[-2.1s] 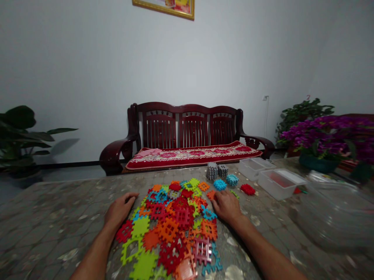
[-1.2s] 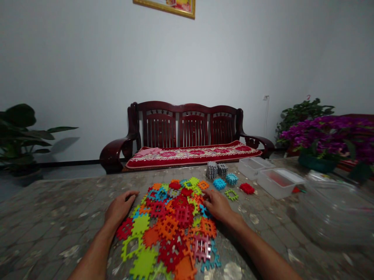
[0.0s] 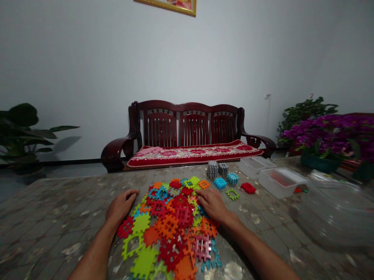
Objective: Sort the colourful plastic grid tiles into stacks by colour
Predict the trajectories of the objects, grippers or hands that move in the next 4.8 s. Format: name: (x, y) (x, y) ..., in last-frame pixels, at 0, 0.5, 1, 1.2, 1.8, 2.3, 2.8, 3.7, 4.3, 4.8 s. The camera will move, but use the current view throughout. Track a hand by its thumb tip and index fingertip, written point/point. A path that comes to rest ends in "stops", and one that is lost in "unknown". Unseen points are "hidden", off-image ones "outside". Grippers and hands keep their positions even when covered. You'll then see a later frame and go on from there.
pile of mixed colourful tiles: (170, 223) (170, 223) (170, 223) (170, 223) (170, 223) (170, 223) (170, 223) (170, 223) (167, 226) (159, 225)
orange grid tile: hidden hidden (204, 198) (203, 198) (215, 184) (213, 194) stops
orange arch-window tiles: (186, 267) (186, 267) (186, 267) (186, 267) (186, 267) (186, 267) (186, 267) (186, 267) (184, 271) (179, 272)
left hand: (134, 194)/(138, 193) (135, 194)/(138, 193) (134, 194)/(138, 193) (134, 194)/(138, 193) (134, 194)/(138, 193) (135, 194)/(138, 193) (134, 194)/(138, 193) (135, 194)/(138, 193) (144, 190)/(149, 187) (143, 190)/(148, 188)
right hand: (200, 198)/(194, 195) (207, 196)/(200, 193) (209, 199)/(207, 191) (204, 202)/(207, 191) (217, 188)/(220, 176) (214, 198)/(217, 184) (214, 198)/(217, 186) (204, 190)/(202, 190) (185, 209)/(183, 200) (181, 191)/(179, 189)

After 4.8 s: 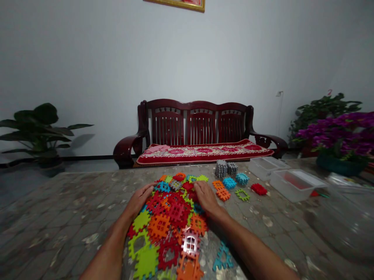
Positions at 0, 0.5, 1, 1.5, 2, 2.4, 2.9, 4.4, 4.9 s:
orange arch-window tiles: (189, 268) (188, 270) (188, 270) (184, 263) (184, 261) (184, 261) (184, 261) hidden hidden
right hand: (190, 189)/(188, 187) (191, 187)/(190, 183) (193, 275)/(187, 216) (192, 226)/(190, 206) (247, 192)/(242, 185) (246, 184)/(252, 174) (240, 181)/(247, 170) (230, 173)/(240, 159) (235, 172)/(243, 159)

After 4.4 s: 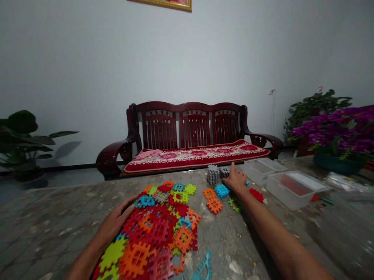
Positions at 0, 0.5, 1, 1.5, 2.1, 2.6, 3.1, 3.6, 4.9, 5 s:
low blue tile stack: (221, 191) (221, 191) (221, 191) (221, 191) (221, 191) (219, 189) (220, 189) (222, 190) (225, 187) (228, 186)
right hand: (224, 179)/(234, 162) (229, 177)/(237, 163) (222, 177)/(229, 164) (210, 184)/(221, 171) (215, 181)/(222, 173) (221, 196)/(222, 181) (219, 193)/(220, 188) (224, 193)/(223, 184) (225, 192)/(226, 178) (217, 197)/(220, 182)

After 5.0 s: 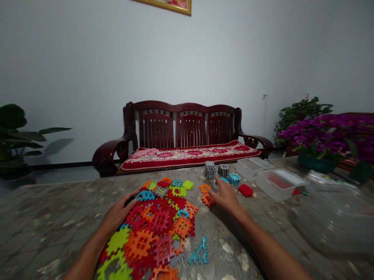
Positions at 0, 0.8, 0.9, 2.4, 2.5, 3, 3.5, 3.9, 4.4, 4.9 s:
pile of mixed colourful tiles: (153, 225) (153, 225) (153, 225) (158, 231) (160, 231) (173, 229) (176, 229) (175, 223) (172, 225) (170, 224)
orange arch-window tiles: hidden (166, 278) (166, 278) (166, 278) outside outside outside stops
left hand: (138, 198)/(140, 191) (138, 198)/(140, 192) (138, 198)/(140, 192) (140, 197)/(143, 192) (141, 197)/(144, 192) (146, 192)/(148, 188) outside/(172, 259) outside/(179, 253) outside/(170, 253) outside/(180, 249)
right hand: (212, 191)/(215, 178) (214, 202)/(215, 190) (213, 201)/(214, 191) (230, 198)/(226, 191) (230, 198)/(225, 191) (230, 197)/(225, 192) (230, 200)/(222, 197) (209, 220)/(204, 207) (205, 272)/(199, 213) (198, 266)/(194, 233)

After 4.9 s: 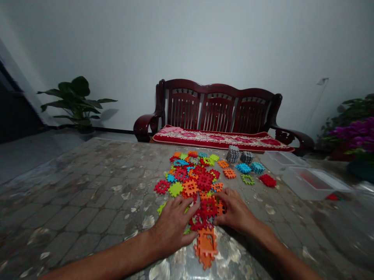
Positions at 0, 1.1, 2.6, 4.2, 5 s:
pile of mixed colourful tiles: (193, 187) (193, 177) stops
blue triangular tile: (235, 214) (235, 214) (201, 203) (195, 172) (195, 172)
orange arch-window tiles: (206, 245) (206, 245) (206, 245) (201, 248) (204, 198)
lime green arch-window tile: hidden (183, 218) (184, 216) (165, 226) (185, 175)
left hand: (195, 233)/(200, 205) (189, 178)/(190, 169) (180, 227)/(185, 207) (155, 235)/(168, 225) (185, 183)/(187, 172)
right hand: (213, 221)/(212, 199) (205, 171)/(203, 164) (198, 222)/(196, 198) (209, 261)/(192, 243) (207, 209)/(199, 194)

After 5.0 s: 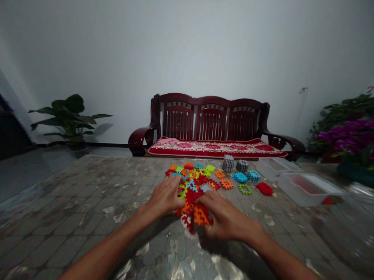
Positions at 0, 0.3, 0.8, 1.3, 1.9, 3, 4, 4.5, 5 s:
left hand: (181, 199)/(183, 186) (177, 172)/(172, 164) (158, 180)/(161, 179) stops
right hand: (205, 226)/(196, 210) (206, 186)/(202, 172) (222, 196)/(219, 190) (224, 195)/(220, 192) (222, 193)/(218, 192) (224, 178)/(220, 180) (202, 183)/(203, 181) (198, 182)/(202, 180) unknown

